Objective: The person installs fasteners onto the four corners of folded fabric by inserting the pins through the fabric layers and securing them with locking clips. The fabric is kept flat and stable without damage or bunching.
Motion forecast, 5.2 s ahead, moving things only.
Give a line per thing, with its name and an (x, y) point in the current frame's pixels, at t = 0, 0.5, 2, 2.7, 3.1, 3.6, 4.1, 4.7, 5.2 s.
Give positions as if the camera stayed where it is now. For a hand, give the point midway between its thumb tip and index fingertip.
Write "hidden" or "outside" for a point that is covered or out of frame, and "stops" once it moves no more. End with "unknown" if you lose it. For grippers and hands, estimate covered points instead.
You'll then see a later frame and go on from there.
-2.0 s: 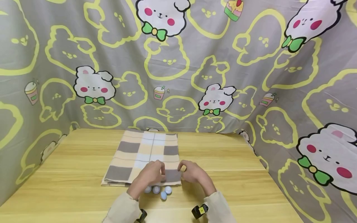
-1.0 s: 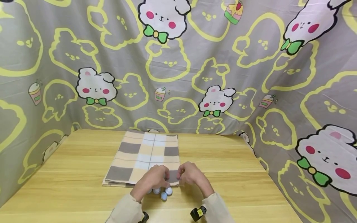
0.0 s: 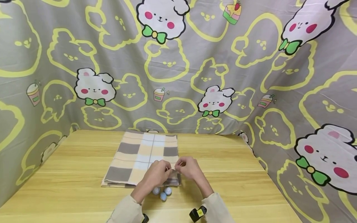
small gray-headed fastener pin: hidden hidden (194, 171) (194, 171) (189, 164) (179, 165) (176, 167) (175, 165) (173, 162)
left hand: (171, 174) (172, 172) (169, 169) (169, 169) (169, 167) (169, 167) (167, 166) (168, 166) (169, 162)
right hand: (176, 170) (174, 169) (199, 173) (201, 171) (191, 166) (181, 167) (178, 170) (175, 168) (173, 166)

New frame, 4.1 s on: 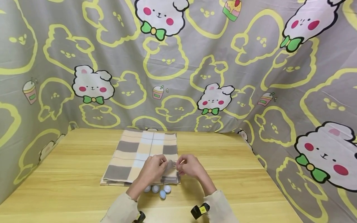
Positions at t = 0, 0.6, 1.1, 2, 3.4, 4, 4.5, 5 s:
right hand: (177, 169) (175, 167) (172, 165) stops

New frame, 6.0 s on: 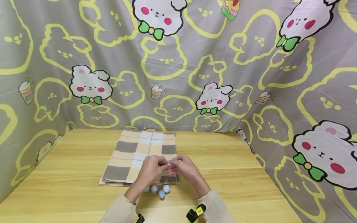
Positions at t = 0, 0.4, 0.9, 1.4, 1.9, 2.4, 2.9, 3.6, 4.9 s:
round pale blue locking clip: (147, 189) (147, 189) (147, 189) (146, 191) (147, 188) (155, 164) (160, 160) (162, 160) (167, 164)
left hand: (169, 168) (166, 169) (147, 184) (146, 189) (148, 187) (159, 167) (161, 159) (161, 159) (167, 162)

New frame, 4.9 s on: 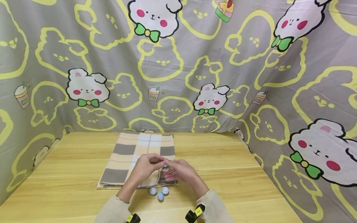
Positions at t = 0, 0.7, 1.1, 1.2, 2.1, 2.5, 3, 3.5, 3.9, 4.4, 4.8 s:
round pale blue locking clip: (165, 165) (165, 166) (166, 166) (166, 166) (162, 159) (147, 149) (133, 151) (129, 155) stops
left hand: (165, 163) (166, 164) (166, 165) (166, 165) (159, 163) (145, 154) (130, 155) (126, 160) (129, 157) (157, 171) (163, 180)
right hand: (164, 164) (164, 164) (163, 165) (164, 165) (166, 164) (168, 166) (172, 163) (173, 163) (173, 163) (172, 180) (172, 184)

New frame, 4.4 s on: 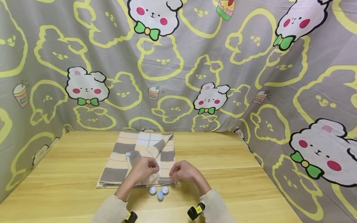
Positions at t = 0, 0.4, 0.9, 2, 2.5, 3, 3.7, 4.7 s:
small gray-headed fastener pin: hidden (193, 168) (193, 168) (193, 168) (193, 168) (192, 168) (191, 164) (174, 165)
left hand: (157, 171) (163, 180) (165, 177) (155, 159) (155, 157) (154, 157) (158, 159) (162, 161)
right hand: (172, 180) (172, 184) (168, 172) (186, 159) (195, 158) (194, 168) (191, 165) (174, 168)

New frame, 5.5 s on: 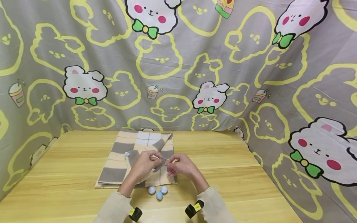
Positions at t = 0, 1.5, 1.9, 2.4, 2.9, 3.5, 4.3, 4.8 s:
left hand: (162, 161) (164, 163) (164, 165) (164, 167) (165, 167) (165, 168) (164, 164) (163, 166)

